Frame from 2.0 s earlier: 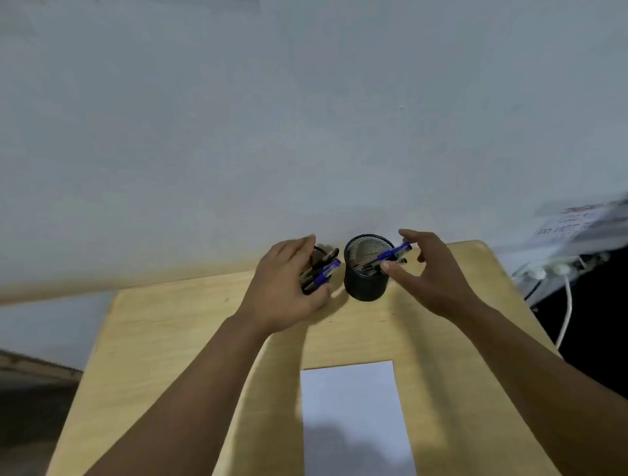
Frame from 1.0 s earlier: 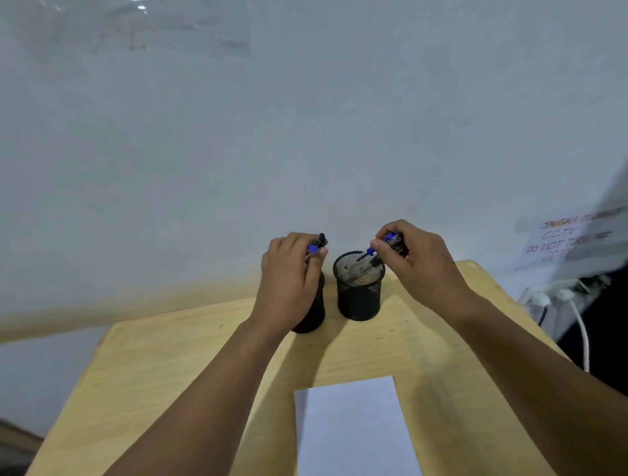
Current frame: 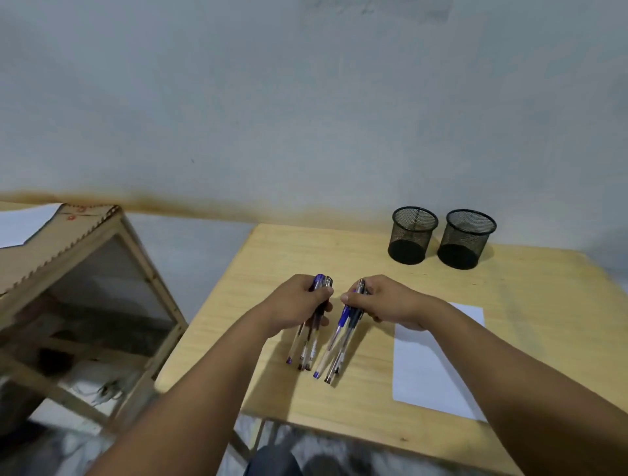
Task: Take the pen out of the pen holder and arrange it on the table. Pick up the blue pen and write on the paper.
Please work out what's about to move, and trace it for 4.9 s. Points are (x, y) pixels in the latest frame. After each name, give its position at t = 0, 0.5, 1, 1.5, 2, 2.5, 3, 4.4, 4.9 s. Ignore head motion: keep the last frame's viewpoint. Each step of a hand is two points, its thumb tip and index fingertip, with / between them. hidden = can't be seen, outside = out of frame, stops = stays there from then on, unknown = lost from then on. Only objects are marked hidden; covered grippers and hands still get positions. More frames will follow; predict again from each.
bunch of pens: (311, 323) (336, 319) stops
bunch of pens: (341, 332) (344, 353) stops
blue pen: (303, 324) (315, 338) (315, 338) (314, 339) (334, 302) (450, 322) (471, 342) (464, 340) (469, 355)
black pen: (345, 336) (363, 356) stops
blue pen cap: hidden (312, 309) (312, 309) (305, 312) (328, 266) (427, 283) (439, 297) (387, 310) (385, 302)
left hand: (331, 288)/(326, 302) (321, 291)/(316, 283) (318, 330)/(313, 320) (322, 380)/(313, 343) (337, 345)/(334, 309) (410, 300)/(405, 279) (432, 290)/(434, 287) (392, 290)/(390, 283) (390, 289)/(391, 282)
right hand: (339, 295)/(352, 308) (346, 278)/(356, 284) (342, 300)/(338, 302) (312, 300)/(308, 295) (332, 271)/(331, 257) (431, 293)/(422, 287) (444, 302)/(440, 307) (456, 317)/(458, 292) (465, 329)/(455, 315)

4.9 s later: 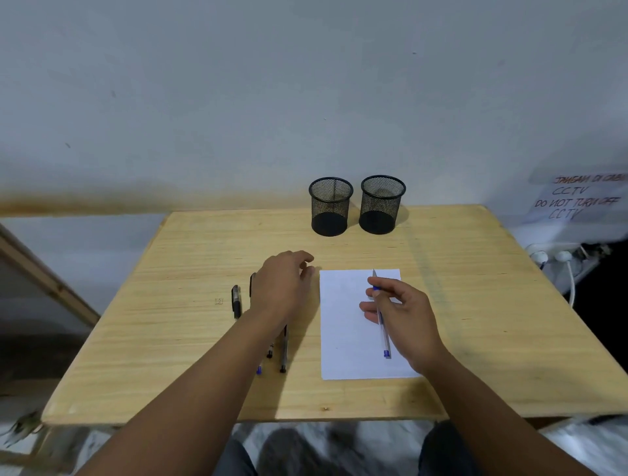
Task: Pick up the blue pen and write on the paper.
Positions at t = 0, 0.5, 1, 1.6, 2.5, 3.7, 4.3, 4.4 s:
blue pen: (382, 316) (407, 330) (411, 307) (382, 273) stops
left hand: (308, 264)/(311, 256) (348, 312)/(336, 286) (353, 324)/(337, 280) stops
right hand: (379, 291)/(368, 280) (402, 303)/(391, 293) (394, 300)/(395, 276) (355, 280)/(357, 276) (350, 281)/(356, 282) (354, 282)/(359, 281) stops

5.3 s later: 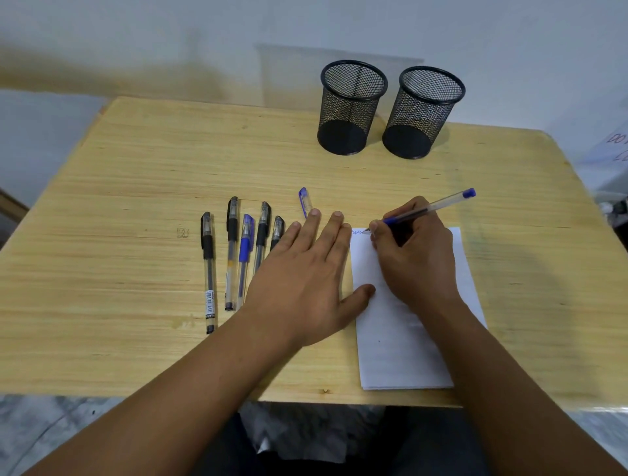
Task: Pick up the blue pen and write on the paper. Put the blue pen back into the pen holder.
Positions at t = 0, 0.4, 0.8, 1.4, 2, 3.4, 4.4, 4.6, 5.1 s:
blue pen: (422, 211) (442, 207) (445, 199) (473, 245) (470, 233) (433, 283) (417, 101) (397, 87) (358, 102)
blue pen cap: (305, 201) (305, 201) (305, 201) (303, 203) (350, 252) (367, 290) (455, 110) (430, 81) (415, 80)
left hand: (371, 281)/(348, 216) (368, 281)/(345, 216) (375, 273)/(345, 214) (294, 209)/(309, 213) (338, 257)/(341, 250) (353, 291)/(359, 280) (361, 144)/(321, 114) (362, 137)/(309, 105) (355, 136)/(337, 119)
right hand: (375, 220)/(385, 220) (401, 207)/(396, 215) (404, 196)/(397, 204) (430, 245)/(430, 252) (419, 240)/(422, 237) (372, 293)/(381, 289) (448, 102)/(435, 110) (425, 71)/(415, 83) (361, 86)/(364, 96)

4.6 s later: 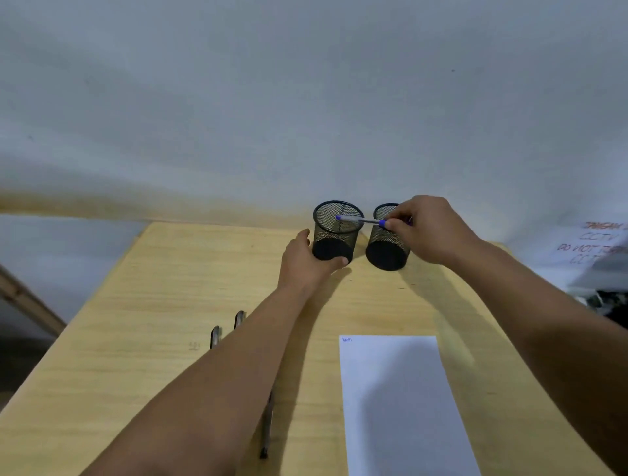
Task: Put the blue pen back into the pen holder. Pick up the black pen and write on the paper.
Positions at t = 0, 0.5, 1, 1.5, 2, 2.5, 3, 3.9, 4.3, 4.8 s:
blue pen: (373, 222) (345, 228) (341, 225) (348, 229) stops
black pen: (268, 417) (268, 417) (268, 417) (268, 417) (259, 431) (323, 394) (440, 427) (426, 462) outside (424, 467)
blue pen cap: (394, 225) (384, 223) (374, 221) (364, 219) stops
black pen cap: hidden hidden (280, 339) (280, 339) (283, 338) (354, 293) (424, 312) (370, 344) (332, 319) (317, 342)
left hand: (348, 258)/(306, 230) (342, 257)/(328, 241) (307, 280)/(292, 254) (274, 437)/(273, 391) (278, 460)/(279, 435) (299, 411)/(306, 402) (366, 419)/(371, 409) (369, 350)/(377, 348) (329, 311)/(333, 326) (323, 330)/(316, 348)
right hand: (390, 217)/(385, 223) (345, 221)/(348, 227) (346, 223)/(340, 217) (280, 324)/(279, 315) (278, 330)/(279, 322) (343, 303)/(345, 288) (415, 340)/(411, 328) (376, 373)/(377, 397) (380, 376)/(376, 390) (388, 385)/(381, 366)

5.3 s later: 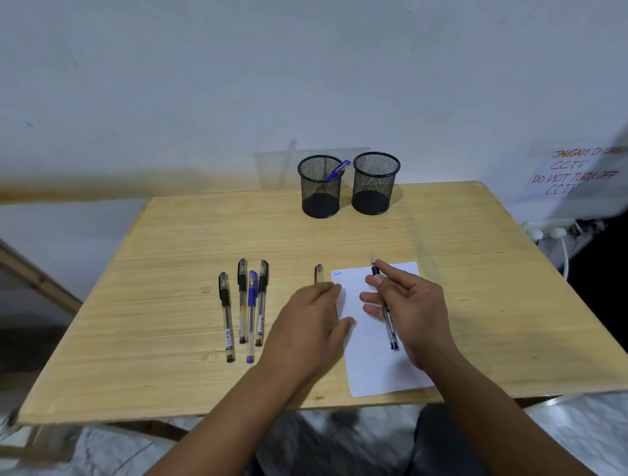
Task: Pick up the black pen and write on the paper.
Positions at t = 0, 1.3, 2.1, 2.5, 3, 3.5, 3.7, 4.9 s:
black pen: (385, 305) (390, 265) (383, 262) (382, 262) (384, 262) (395, 259) (394, 255) (452, 294)
black pen cap: (319, 274) (319, 274) (319, 274) (319, 274) (319, 274) (319, 274) (319, 274) (334, 277)
left hand: (351, 314)/(337, 278) (356, 326)/(336, 280) (355, 326)/(334, 281) (355, 327)/(334, 281) (356, 327)/(335, 281) (356, 326)/(335, 281) (354, 329)/(334, 281) (335, 269)/(331, 262)
right hand: (375, 280)/(374, 262) (363, 266)/(360, 257) (357, 266)/(359, 266) (356, 268)/(359, 267) (359, 270)/(360, 269) (368, 261)/(366, 265) (366, 257)/(364, 260) (403, 291)/(406, 287)

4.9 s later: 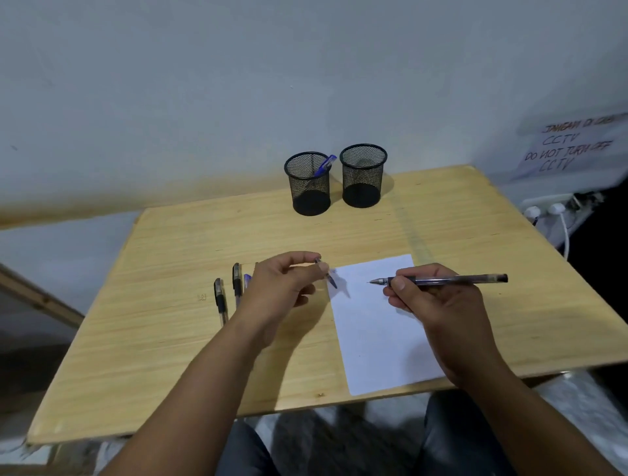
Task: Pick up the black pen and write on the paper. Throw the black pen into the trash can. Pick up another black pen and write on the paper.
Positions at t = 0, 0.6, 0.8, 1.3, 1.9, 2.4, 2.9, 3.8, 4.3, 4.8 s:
black pen: (440, 281) (451, 289) (444, 296) (452, 292) (551, 267) outside outside hidden hidden hidden
black pen cap: (326, 273) (375, 284) (377, 282) (386, 273) (480, 274) outside outside hidden hidden hidden
left hand: (326, 265)/(322, 259) (363, 279)/(363, 281) (367, 279)/(367, 278) (376, 273)/(377, 270) (454, 270)/(459, 274) (622, 371)/(622, 327) (607, 376)/(602, 329) (574, 338)/(567, 284) (341, 306)/(334, 267) (265, 347)/(266, 314)
right hand: (394, 281)/(396, 277) (399, 287)/(405, 281) (394, 293)/(400, 283) (396, 284)/(403, 268) (523, 272)/(517, 257) outside outside outside (440, 266)/(432, 250) (258, 264)/(256, 252)

